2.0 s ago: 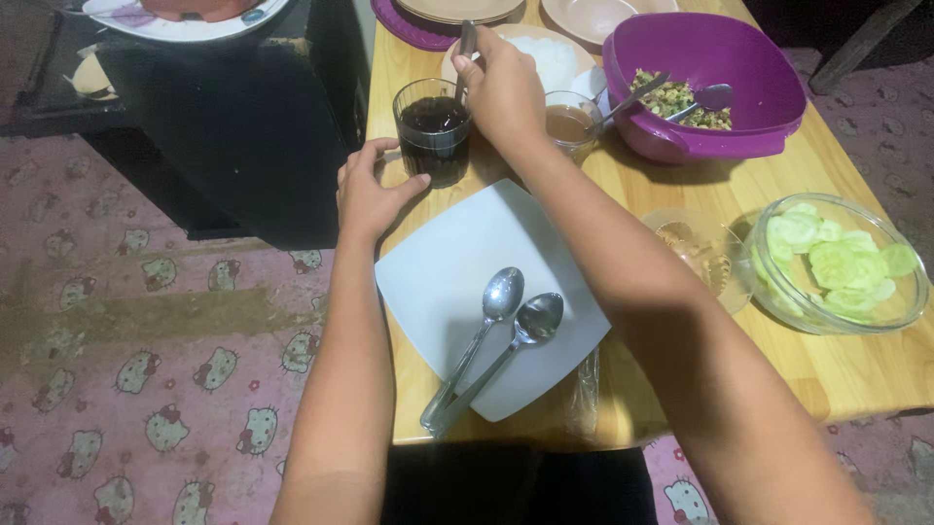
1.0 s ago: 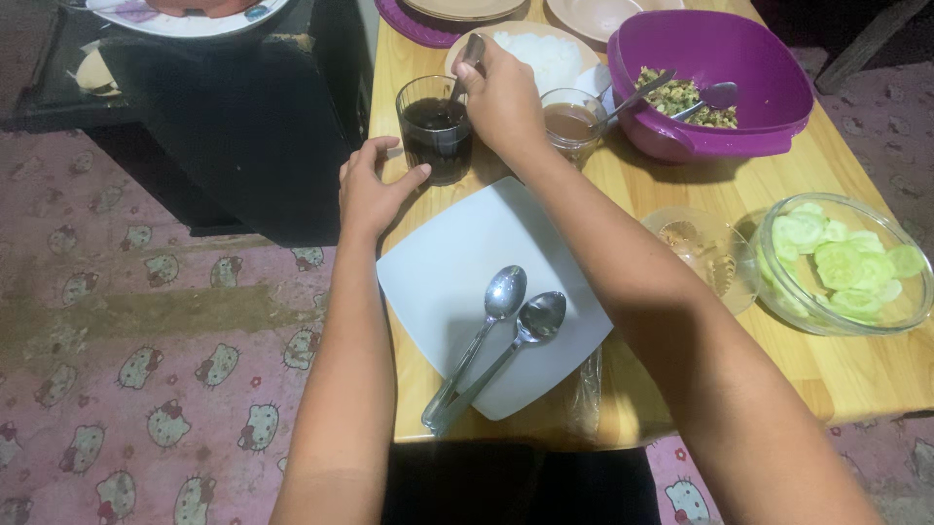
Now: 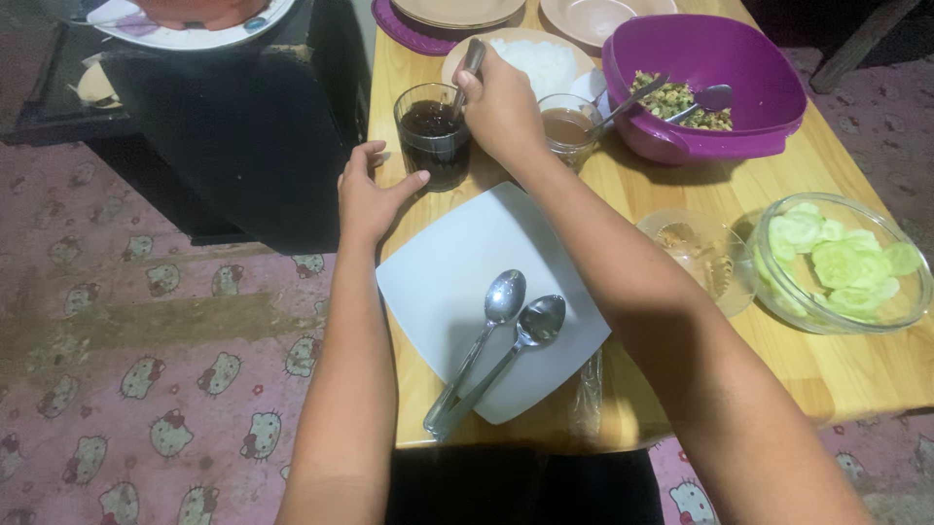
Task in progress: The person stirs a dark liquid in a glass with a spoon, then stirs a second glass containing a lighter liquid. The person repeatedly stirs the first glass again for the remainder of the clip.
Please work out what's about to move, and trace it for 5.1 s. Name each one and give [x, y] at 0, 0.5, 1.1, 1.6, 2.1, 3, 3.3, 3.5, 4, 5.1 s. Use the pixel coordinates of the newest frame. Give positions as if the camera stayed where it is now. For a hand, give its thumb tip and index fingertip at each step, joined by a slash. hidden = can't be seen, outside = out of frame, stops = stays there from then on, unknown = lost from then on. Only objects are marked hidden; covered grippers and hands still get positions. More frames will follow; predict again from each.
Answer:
left hand: [424, 180]/[381, 147] [426, 179]/[382, 147] [428, 178]/[384, 146] [427, 179]/[384, 147] [426, 187]/[382, 145] [403, 191]/[379, 140] [405, 187]/[382, 141] [404, 187]/[382, 143] [379, 173]/[347, 158] [377, 177]/[356, 164]
right hand: [463, 76]/[470, 74] [470, 72]/[477, 68] [473, 80]/[476, 79] [472, 83]/[474, 80] [468, 77]/[470, 75] [476, 79]/[486, 77] [471, 75]/[480, 75] [468, 73]/[474, 71] [459, 68]/[465, 65] [455, 101]/[462, 53]

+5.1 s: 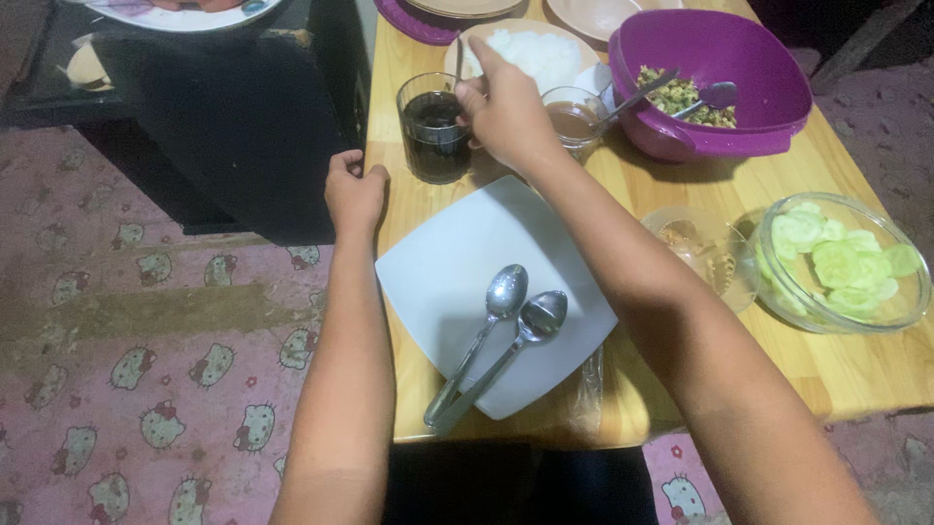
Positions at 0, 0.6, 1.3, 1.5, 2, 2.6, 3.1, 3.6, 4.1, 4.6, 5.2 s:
metal spoon (dark drink stirrer): [458, 76] [436, 113] [378, 79] [368, 75] [391, 80] [377, 84] [356, 73] [355, 70] [344, 71] stops
left hand: [379, 168]/[358, 154] [357, 155]/[340, 133] [386, 85]/[383, 76] [375, 58]/[353, 72] [396, 61]/[389, 67] [383, 57]/[376, 68] [353, 37]/[354, 57] [351, 28]/[350, 44] [337, 29]/[340, 51] [331, 30]/[333, 45] [338, 23]/[337, 43]
right hand: [461, 91]/[470, 40] [516, 144]/[535, 73] [489, 193]/[479, 156] [499, 189]/[491, 151] [480, 198]/[469, 168] [472, 200]/[459, 178] [455, 196]/[445, 182] [453, 192]/[443, 178] [466, 184]/[456, 168] stops

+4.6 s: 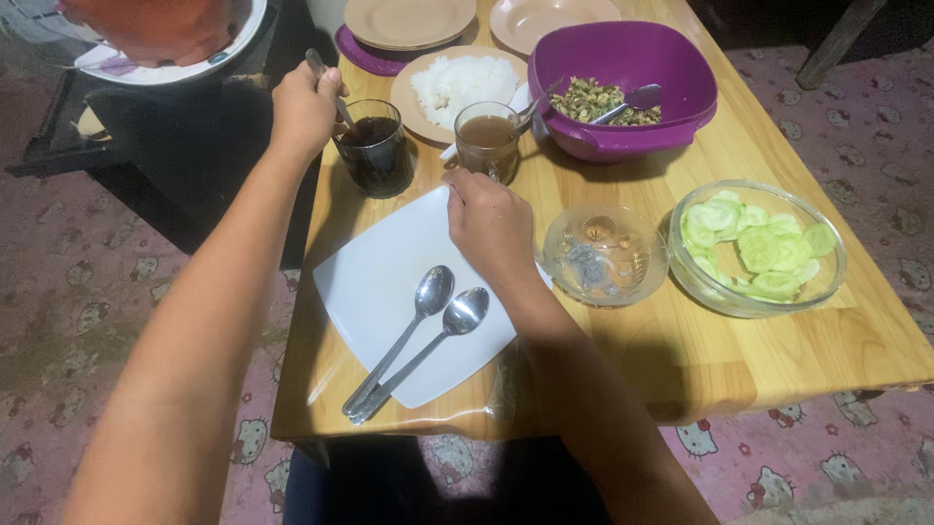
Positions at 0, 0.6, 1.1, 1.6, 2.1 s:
left hand: [335, 72]/[339, 84] [341, 66]/[342, 83] [352, 62]/[350, 77] stops

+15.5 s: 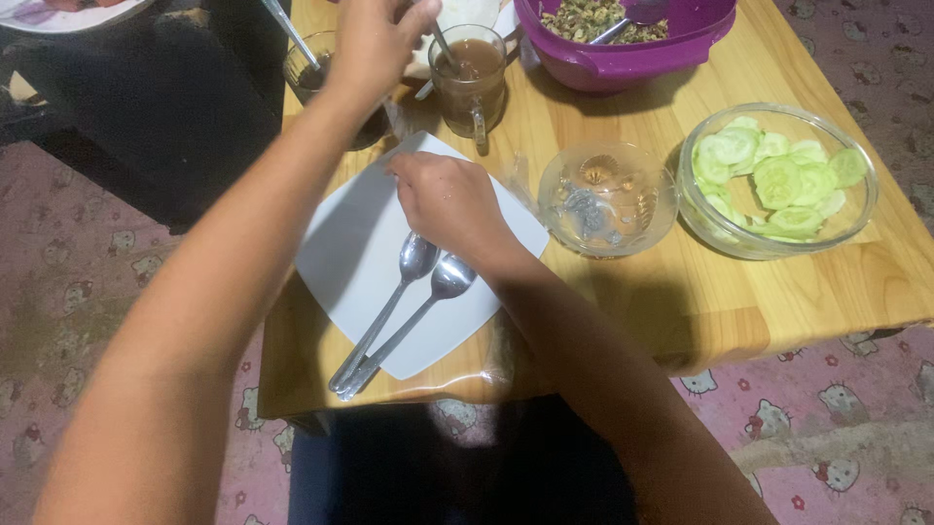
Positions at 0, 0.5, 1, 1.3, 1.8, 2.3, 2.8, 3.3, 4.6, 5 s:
metal spoon (dark drink stirrer): [295, 36] [294, 40] [303, 41] [309, 42] [307, 44] [300, 48] [314, 45] [289, 49] [254, 52] [254, 28]
metal spoon (light drink stirrer): [439, 38] [412, 28] stops
left hand: [431, 8]/[416, 8] [287, 5]/[253, 1] unknown

